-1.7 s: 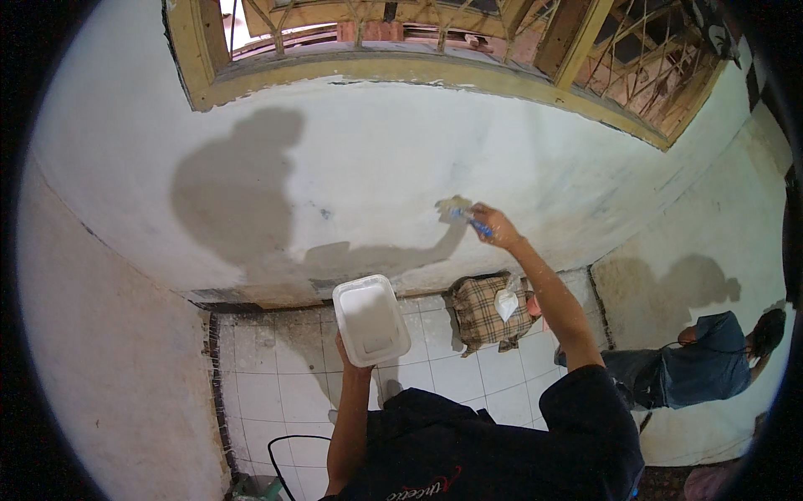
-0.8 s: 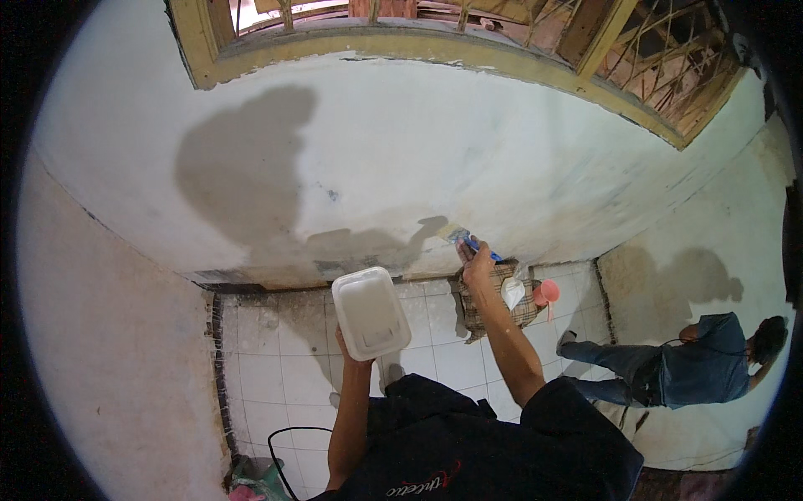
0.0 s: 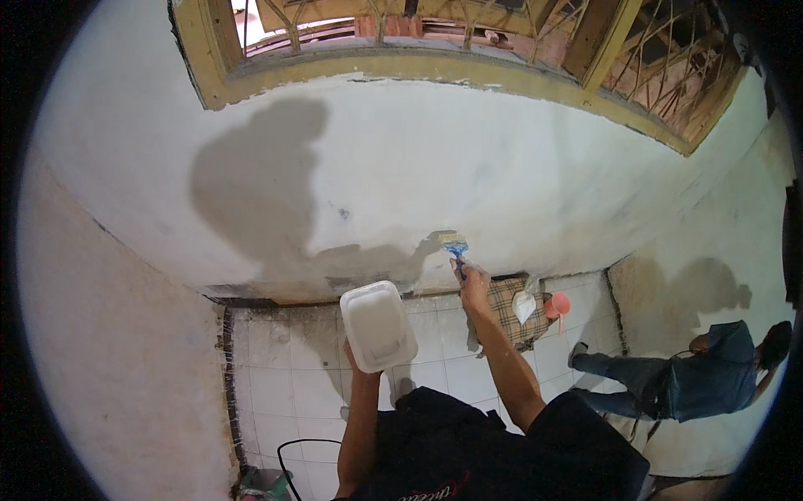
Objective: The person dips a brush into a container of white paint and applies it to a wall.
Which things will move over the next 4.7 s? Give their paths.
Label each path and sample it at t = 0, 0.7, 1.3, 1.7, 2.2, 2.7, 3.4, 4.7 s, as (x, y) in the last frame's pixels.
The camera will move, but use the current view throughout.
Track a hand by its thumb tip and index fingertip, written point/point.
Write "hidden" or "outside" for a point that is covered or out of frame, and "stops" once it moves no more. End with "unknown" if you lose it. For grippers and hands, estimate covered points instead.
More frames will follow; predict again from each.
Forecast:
blue-handled paintbrush: (457, 252) (467, 216) (518, 168) (500, 220) (507, 209) (534, 139) (518, 167) (548, 131)
right hand: (469, 265)/(466, 257) (476, 224)/(471, 225) (527, 195)/(514, 193) (508, 229)/(500, 231) (517, 220)/(509, 225) (543, 169)/(531, 173) (526, 193)/(513, 197) (548, 162)/(535, 164)

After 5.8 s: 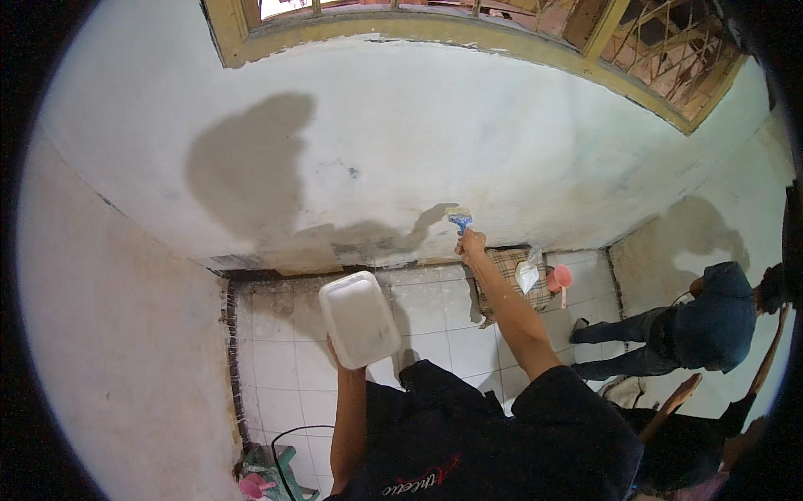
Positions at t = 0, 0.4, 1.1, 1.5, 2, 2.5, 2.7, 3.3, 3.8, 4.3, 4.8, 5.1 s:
blue-handled paintbrush: (462, 223) (475, 137) (455, 119) (419, 197) (239, 315) (218, 327) (213, 329) (223, 296) (208, 229) (195, 154) (139, 65) (216, 175)
white plastic paint container: (359, 319) (356, 323) (347, 320) (334, 315) (270, 334) (247, 341) (251, 340) (250, 299) (240, 245) (230, 238) (227, 275) (229, 295)
left hand: (333, 325)/(345, 309) (330, 329)/(341, 314) (325, 322)/(336, 307) (310, 323)/(320, 308) (242, 335)/(255, 313) (224, 338)/(234, 320) (229, 335)/(240, 318) (226, 298)/(237, 281) (216, 244)/(227, 225) (210, 237)/(221, 217) (208, 271)/(219, 255) (211, 296)/(224, 279)
right hand: (462, 224)/(458, 231) (483, 159)/(470, 165) (466, 144)/(453, 150) (429, 205)/(420, 213) (266, 319)/(270, 310) (228, 324)/(228, 315) (225, 326)/(224, 316) (244, 302)/(243, 297) (218, 213)/(218, 212) (200, 145)/(205, 133) (153, 77)/(159, 73) (229, 193)/(231, 186)

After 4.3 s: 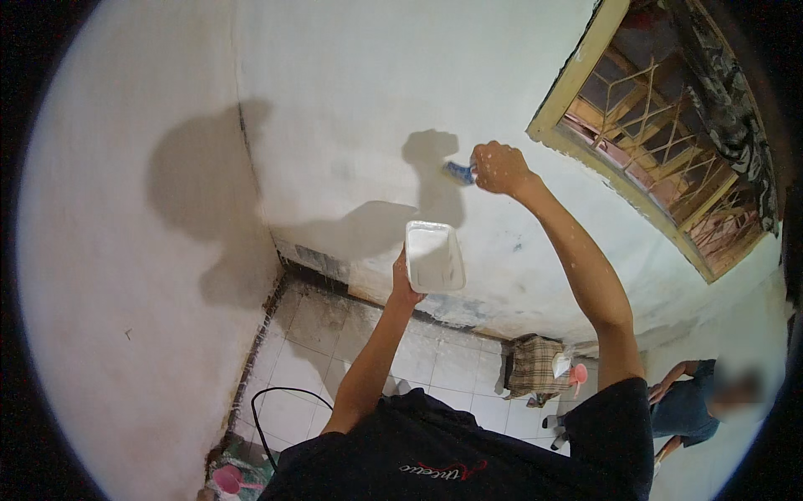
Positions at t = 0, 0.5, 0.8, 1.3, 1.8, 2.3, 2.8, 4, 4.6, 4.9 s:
blue-handled paintbrush: (462, 173) (489, 64) (440, 194) (480, 118) (419, 224) (473, 129) (419, 216) (495, 129) (461, 133) outside
white plastic paint container: (434, 257) (407, 286) (390, 303) (365, 310) (353, 323) stops
left hand: (410, 244)/(430, 233) (382, 273)/(402, 263) (365, 295)/(385, 286) (342, 304)/(360, 294) (326, 318)/(343, 307) (327, 321)/(343, 309) (326, 322)/(343, 311) (329, 320)/(347, 309) stops
right hand: (478, 172)/(482, 164) (507, 94)/(508, 95) (450, 218)/(452, 213) (504, 124)/(501, 118) (430, 239)/(432, 236) (496, 145)/(495, 142) (424, 231)/(426, 226) (517, 135)/(517, 133) (484, 147)/(484, 147) (549, 11)/(549, 6)

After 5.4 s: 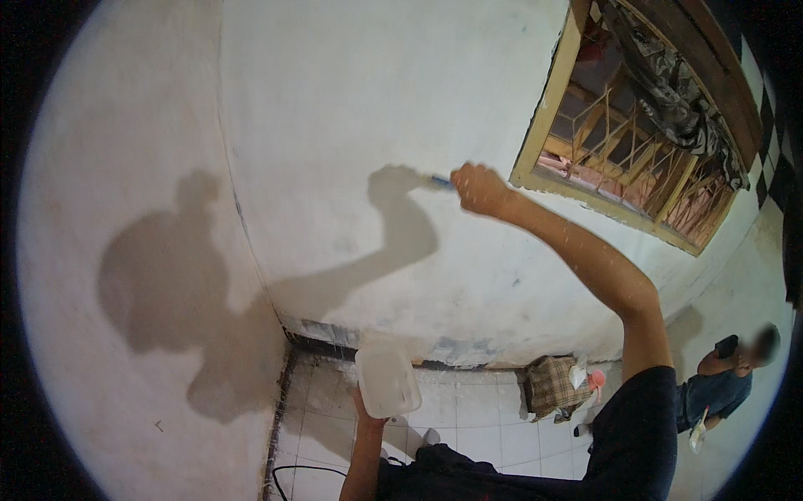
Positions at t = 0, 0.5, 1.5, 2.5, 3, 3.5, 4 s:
blue-handled paintbrush: (440, 182) (470, 76) (485, 178) (541, 40) (490, 177) (514, 143) (539, 74)
white plastic paint container: (388, 382) (388, 380) (386, 385) (391, 385) (392, 386) (390, 391) (403, 395)
left hand: (362, 378)/(376, 365) (355, 381)/(371, 367) (363, 384)/(374, 369) (365, 378)/(384, 365) (367, 382)/(385, 368) (363, 386)/(383, 372) (378, 392)/(393, 379)
right hand: (470, 186)/(465, 178) (474, 104)/(474, 101) (511, 179)/(508, 171) (571, 64)/(570, 59) (522, 172)/(519, 167) (530, 170)/(528, 156) (550, 115)/(551, 107)

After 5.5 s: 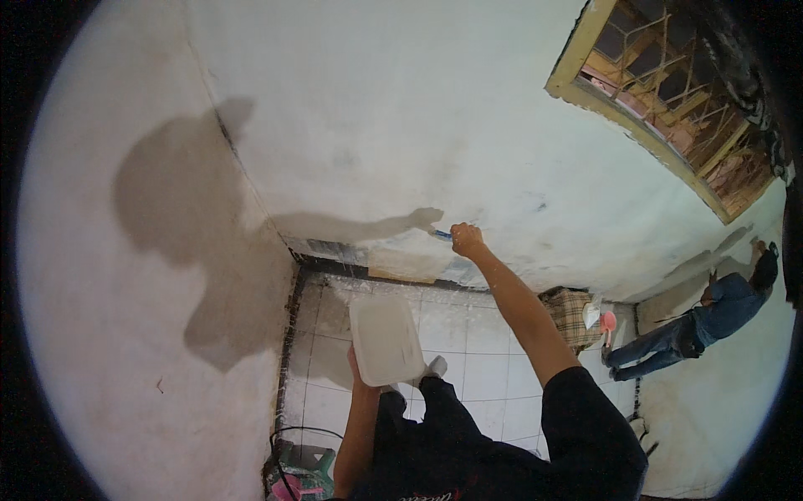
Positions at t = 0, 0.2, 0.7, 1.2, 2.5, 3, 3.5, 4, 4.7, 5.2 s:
blue-handled paintbrush: (443, 234) (446, 212) (497, 147) (455, 246) (476, 206) (471, 257) (492, 232) (516, 216) (506, 348) (486, 325)
white plastic paint container: (386, 339) (385, 340) (385, 328) (380, 340) (375, 347) (371, 351) (383, 342) (387, 348) (462, 336) (469, 341)
left hand: (359, 339)/(370, 328) (355, 338)/(366, 328) (355, 327)/(368, 317) (357, 335)/(367, 325) (343, 348)/(356, 339) (341, 350)/(355, 339) (347, 344)/(365, 331) (355, 345)/(371, 335) (434, 326)/(459, 315) (455, 337)/(470, 321)
right hand: (459, 239)/(458, 235) (461, 219)/(461, 219) (513, 190)/(511, 168) (472, 250)/(472, 255) (478, 226)/(470, 231) (473, 261)/(468, 267) (486, 249)/(478, 255) (522, 243)/(511, 250) (504, 345)/(507, 341) (476, 338)/(491, 337)

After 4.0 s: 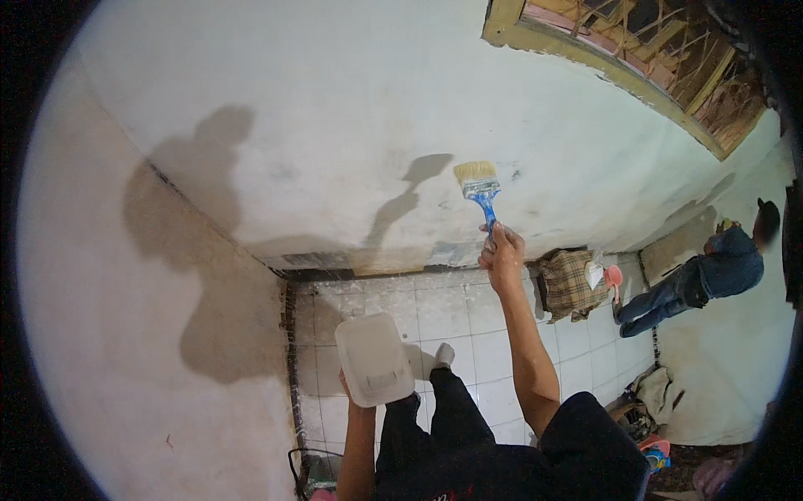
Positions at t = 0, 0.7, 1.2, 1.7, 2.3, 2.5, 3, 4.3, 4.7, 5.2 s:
blue-handled paintbrush: (482, 195) (487, 361) (465, 331) (419, 299) (364, 303) (325, 260) (244, 134) hidden hidden hidden
white plastic paint container: (374, 359) (444, 341) (451, 348) (422, 336) (370, 318) (342, 289) (261, 220) (293, 242) (298, 244) (290, 244)
left hand: (341, 363)/(356, 348) (410, 336)/(436, 318) (433, 347)/(448, 326) (386, 335)/(405, 316) (337, 318)/(350, 293) (304, 294)/(321, 268) (225, 221)/(244, 190) (256, 234)/(278, 212) (260, 242)/(280, 219) (256, 244)/(281, 216)
right hand: (494, 226)/(484, 235) (483, 359)/(487, 352) (455, 348)/(474, 342) (419, 311)/(439, 307) (356, 317)/(364, 304) (321, 278)/(324, 265) (231, 162)/(243, 151) unknown

